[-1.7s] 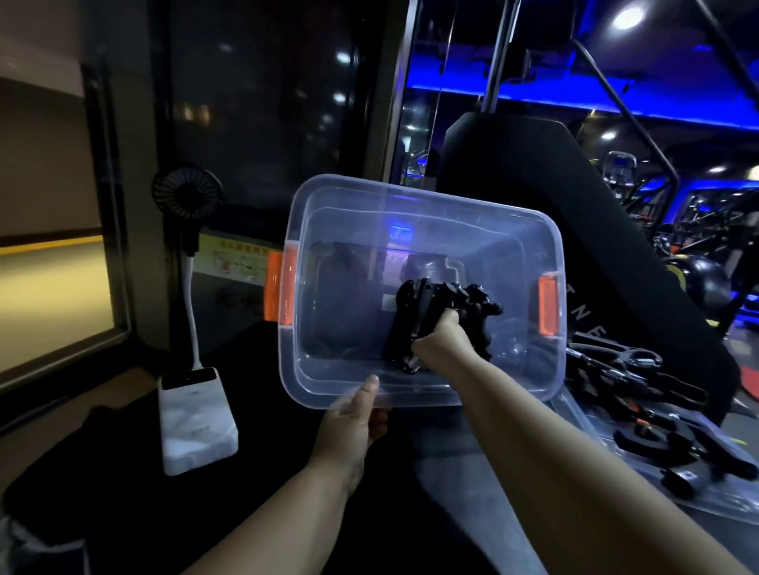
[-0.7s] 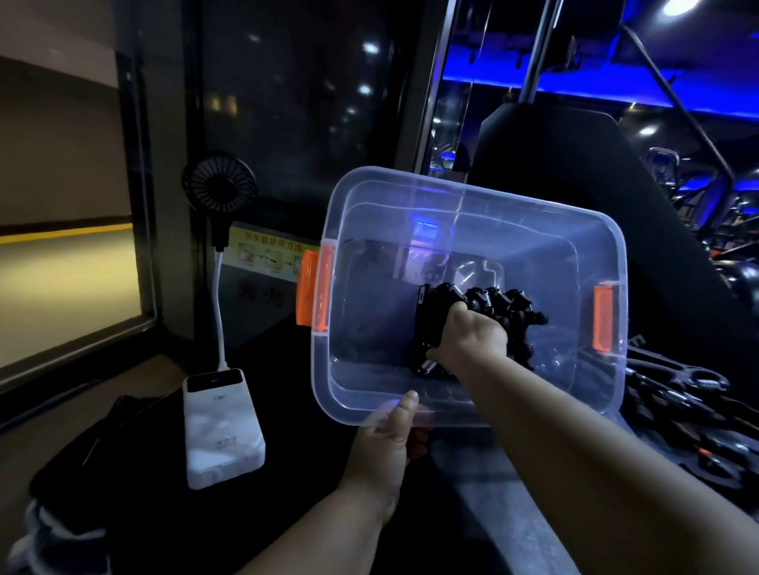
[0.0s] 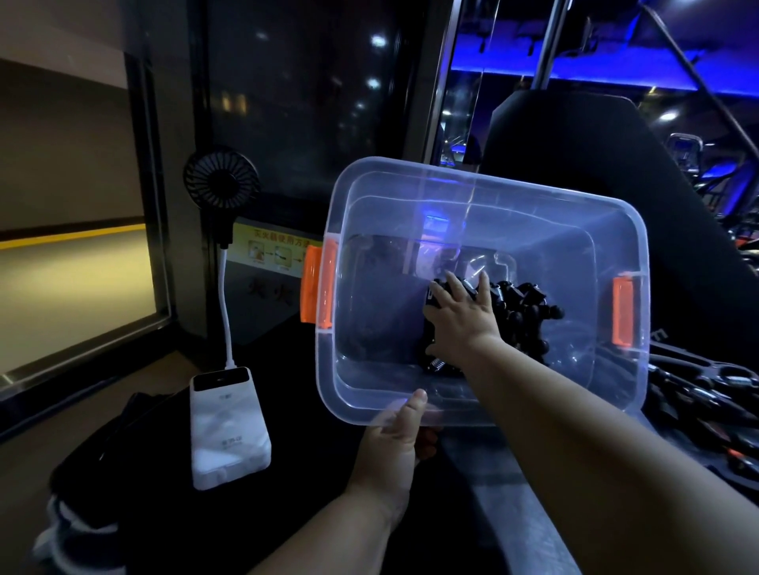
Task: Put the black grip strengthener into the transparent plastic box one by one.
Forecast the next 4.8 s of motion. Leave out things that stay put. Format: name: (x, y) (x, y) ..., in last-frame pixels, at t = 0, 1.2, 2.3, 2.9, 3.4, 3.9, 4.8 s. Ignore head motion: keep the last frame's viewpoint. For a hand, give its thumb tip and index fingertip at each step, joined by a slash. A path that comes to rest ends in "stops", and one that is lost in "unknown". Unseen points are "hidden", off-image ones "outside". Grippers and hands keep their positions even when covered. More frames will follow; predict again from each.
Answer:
black grip strengthener: (442, 324) (465, 336) (473, 339) (469, 337) stops
black grip strengthener: outside outside outside outside outside outside (733, 515)
right hand: (425, 344)/(422, 305) (587, 380)/(601, 353) (726, 481)/outside (683, 489)/(717, 465) (694, 489)/(701, 468) outside/(741, 474) (710, 472)/(732, 432)

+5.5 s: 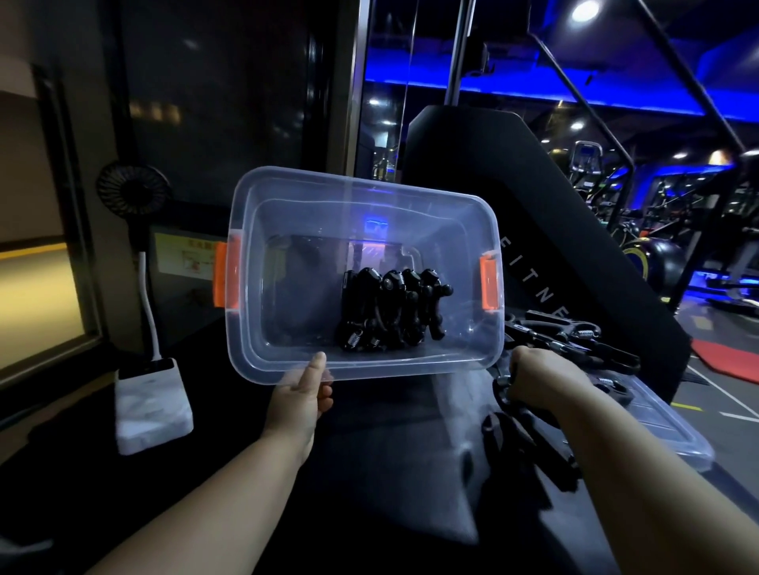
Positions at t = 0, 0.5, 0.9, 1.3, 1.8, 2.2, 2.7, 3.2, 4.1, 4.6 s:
black grip strengthener: (534, 421) (526, 400) (433, 319) (385, 298) (350, 310) (344, 309) (341, 309) (342, 309) (334, 311) (335, 313)
left hand: (319, 353)/(327, 372) (309, 356)/(264, 366) (285, 359)/(246, 363) (241, 354)/(252, 366) (249, 365)/(260, 373) (248, 365)/(258, 373) (253, 366)/(259, 374) (268, 365)/(256, 378) stops
right hand: (517, 388)/(515, 373) (499, 368)/(493, 346) (448, 301)/(432, 286) (383, 303)/(371, 271) (354, 311)/(348, 287) (355, 302)/(345, 286) (337, 314)/(346, 281) (351, 312)/(357, 275) (358, 326)/(356, 292) (311, 327)/(313, 288)

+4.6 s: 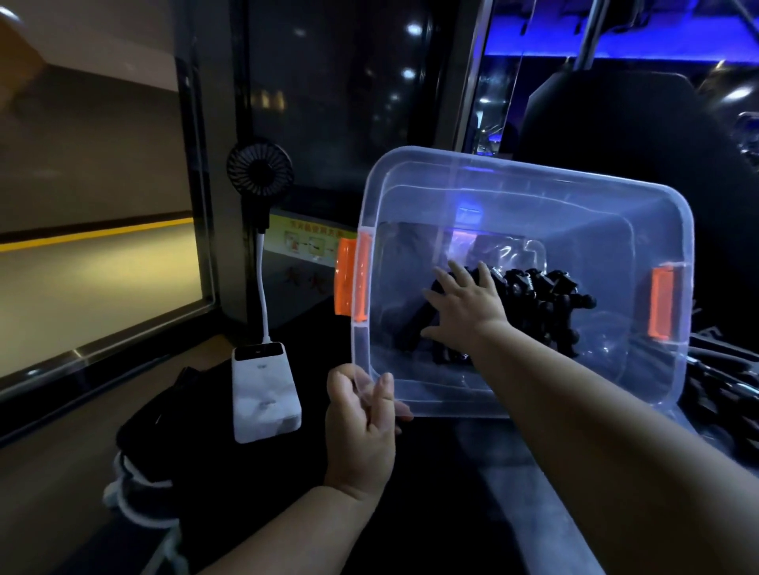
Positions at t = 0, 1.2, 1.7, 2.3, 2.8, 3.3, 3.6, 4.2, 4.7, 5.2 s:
transparent plastic box with orange latches: (515, 285) (516, 284) (515, 285) (515, 286) (515, 289) (513, 287) (512, 286) (515, 287) (506, 280) (498, 282)
black grip strengthener: (445, 314) (457, 308) (456, 309) (468, 317) (473, 318) (460, 309) (454, 309) (457, 309) (472, 321) (472, 319)
left hand: (383, 376)/(370, 387) (383, 377)/(372, 387) (382, 378)/(372, 388) (379, 373)/(371, 385) (378, 372)/(370, 386) (382, 376)/(370, 386) (381, 378)/(372, 385) (380, 373)/(370, 384) (380, 363)/(370, 374) (526, 382)/(526, 406)
right hand: (418, 327)/(422, 283) (437, 337)/(429, 313) (431, 346)/(427, 305) (476, 341)/(484, 287) (491, 358)/(486, 310) (447, 343)/(446, 298) (439, 335)/(442, 294) (453, 330)/(458, 278) (654, 370)/(660, 378) (651, 367)/(649, 380)

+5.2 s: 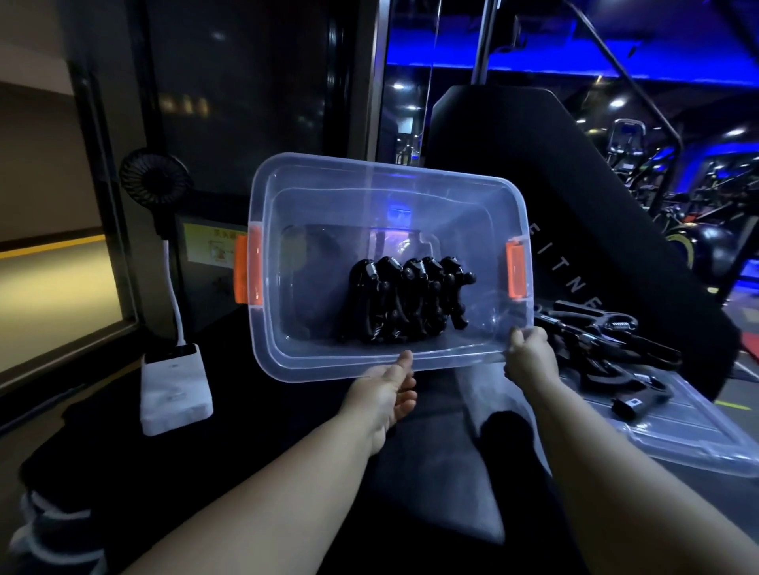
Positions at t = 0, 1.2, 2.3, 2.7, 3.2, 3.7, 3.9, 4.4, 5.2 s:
black grip strengthener: (629, 391) (630, 393) (624, 383) (604, 373) (551, 394) (504, 399) (507, 397) (508, 391) (494, 327)
left hand: (409, 347)/(413, 368) (405, 348)/(413, 369) (404, 351)/(412, 369) (403, 351)/(411, 369) (396, 347)/(408, 368) (387, 347)/(401, 363) (386, 348)/(396, 362) (375, 344)/(396, 361) (372, 346)/(392, 361)
right hand: (514, 327)/(514, 338) (613, 402)/(615, 385) (635, 368)/(632, 372) (609, 346)/(609, 366) (560, 349)/(577, 366) (497, 354)/(504, 340) (505, 357)/(527, 351) (499, 380)/(502, 339) (485, 339)/(492, 323)

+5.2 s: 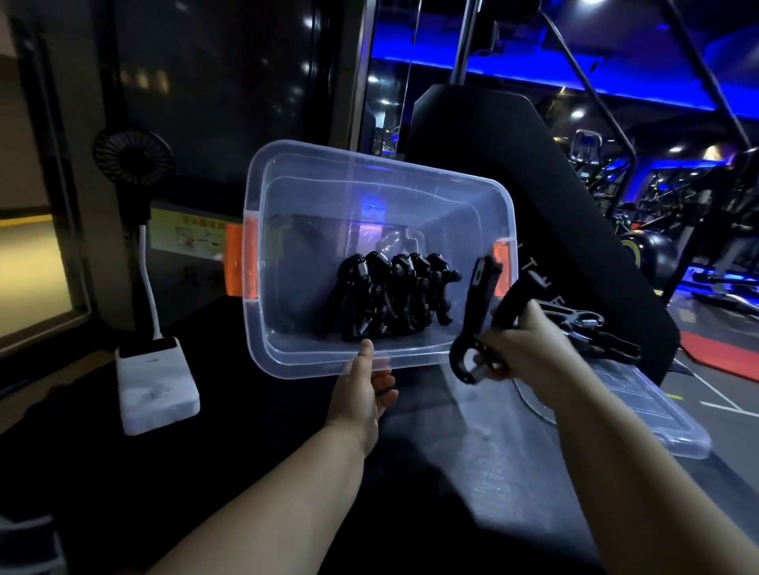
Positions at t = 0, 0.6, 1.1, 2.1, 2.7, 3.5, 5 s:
black grip strengthener: (355, 296) (361, 287) (367, 279) (367, 270) (363, 269) (359, 273) (361, 294)
black grip strengthener: (489, 322) (354, 284) (343, 291) (343, 293) (329, 292) (330, 293) (339, 295)
left hand: (367, 341)/(384, 355) (382, 358)/(382, 359) (320, 345)/(312, 354) (292, 345)/(260, 324) (293, 348)/(264, 324) (292, 349)/(264, 327) (297, 341)/(275, 350)
right hand: (480, 334)/(487, 319) (349, 298)/(355, 288) (336, 310)/(349, 283) (334, 309)/(366, 286) (313, 307)/(345, 281) (308, 319)/(305, 289) (487, 326)/(532, 314)

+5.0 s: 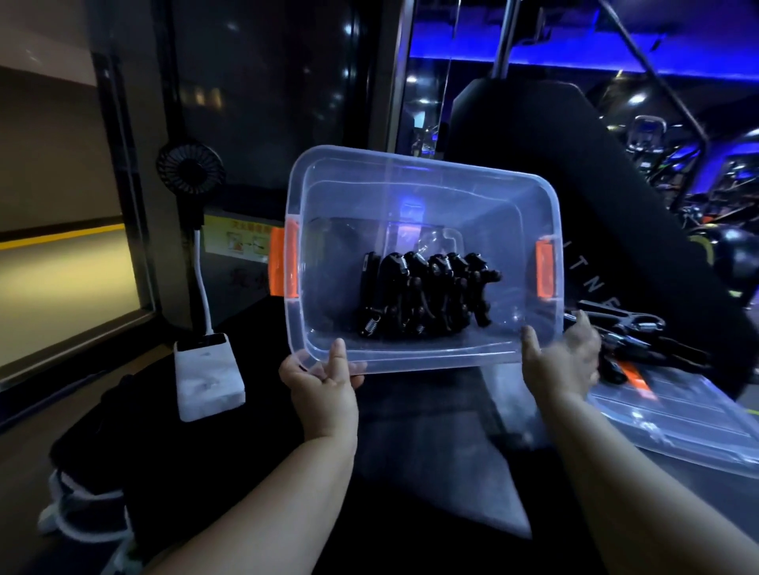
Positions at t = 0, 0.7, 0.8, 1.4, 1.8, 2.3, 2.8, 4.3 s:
transparent plastic box with orange latches: (421, 261) (412, 256) (411, 255) (411, 253) (408, 254) (405, 255) (405, 255) (361, 244)
transparent plastic lid: (670, 411) (670, 411) (670, 411) (671, 406) (672, 406) (685, 419) (699, 439) (633, 422)
black grip strengthener: (415, 294) (421, 290) (423, 290) (429, 290) (430, 291) (430, 292) (432, 292) (371, 278)
black grip strengthener: (395, 294) (401, 290) (402, 290) (409, 289) (408, 291) (408, 291) (409, 292) (349, 279)
black grip strengthener: (374, 295) (381, 292) (383, 292) (391, 291) (390, 292) (389, 293) (391, 294) (329, 280)
left hand: (333, 340)/(312, 348) (451, 332)/(459, 346) (468, 329)/(478, 344) (474, 324)/(496, 343) (469, 326)/(488, 345) (467, 329)/(482, 350) (474, 329)/(487, 350) (370, 320)/(362, 323)
right hand: (528, 329)/(579, 316) (519, 315)/(540, 314) (522, 314)/(538, 312) (560, 371)/(581, 369) (562, 378)/(588, 382) (569, 388)/(592, 395) (572, 402)/(599, 411) (459, 318)/(481, 299)

